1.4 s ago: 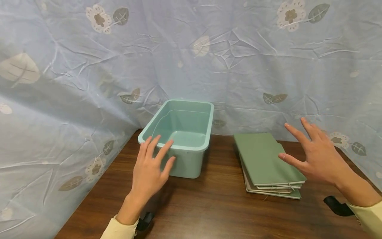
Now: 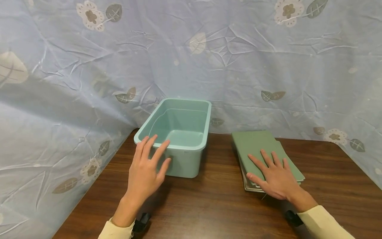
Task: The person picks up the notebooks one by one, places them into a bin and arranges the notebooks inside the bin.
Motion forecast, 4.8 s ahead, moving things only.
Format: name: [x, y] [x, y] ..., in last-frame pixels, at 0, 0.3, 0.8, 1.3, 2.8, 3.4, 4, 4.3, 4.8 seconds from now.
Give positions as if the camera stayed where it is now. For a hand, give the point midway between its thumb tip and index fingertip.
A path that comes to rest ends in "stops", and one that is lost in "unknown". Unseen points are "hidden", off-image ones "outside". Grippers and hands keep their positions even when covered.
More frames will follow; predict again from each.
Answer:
green notebook: [264, 155] [264, 155] [264, 155] [264, 155] [266, 150] [266, 148] [266, 142] [267, 136] [270, 127]
right hand: [240, 162] [240, 163] [239, 167] [237, 166] [249, 153] [251, 150] [259, 148] [266, 139] [269, 124]

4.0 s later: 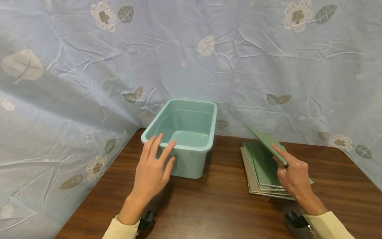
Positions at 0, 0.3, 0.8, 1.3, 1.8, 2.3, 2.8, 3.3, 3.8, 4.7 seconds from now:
green notebook: [272, 145] [274, 138] [277, 130] [280, 106] [275, 98] [274, 102] [262, 102] [242, 102] [214, 106] [201, 119]
right hand: [265, 150] [273, 142] [276, 126] [282, 103] [278, 96] [276, 100] [265, 100] [245, 102] [222, 108] [209, 120]

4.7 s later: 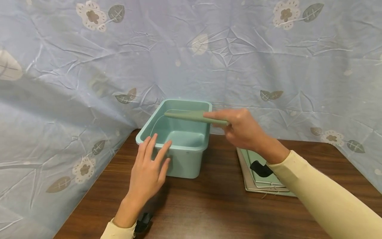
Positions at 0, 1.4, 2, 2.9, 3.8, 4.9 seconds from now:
green notebook: [200, 118] [210, 121] [205, 124] [201, 128] stops
right hand: [208, 118] [216, 126] [214, 124] [211, 116] [221, 120] [242, 131]

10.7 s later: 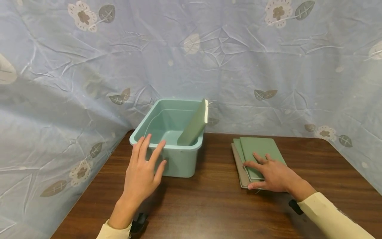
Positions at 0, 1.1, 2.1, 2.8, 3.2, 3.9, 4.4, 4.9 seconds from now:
green notebook: [265, 157] [266, 155] [264, 152] [268, 135] [266, 130] [262, 115] [260, 98] [258, 90]
right hand: [238, 172] [246, 165] [250, 159] [261, 138] [261, 127] [258, 109] [258, 94] [258, 85]

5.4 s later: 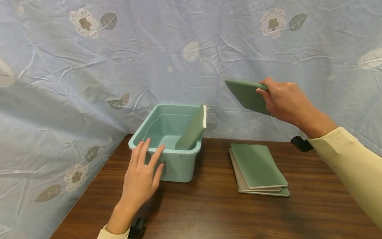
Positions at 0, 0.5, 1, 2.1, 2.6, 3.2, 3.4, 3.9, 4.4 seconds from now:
green notebook: [252, 97] [244, 96] [233, 94] [205, 92] [200, 100] [200, 103] [200, 104] [200, 108] [199, 111]
right hand: [250, 92] [243, 91] [233, 89] [206, 90] [204, 100] [206, 102] [206, 103] [208, 107] [208, 108]

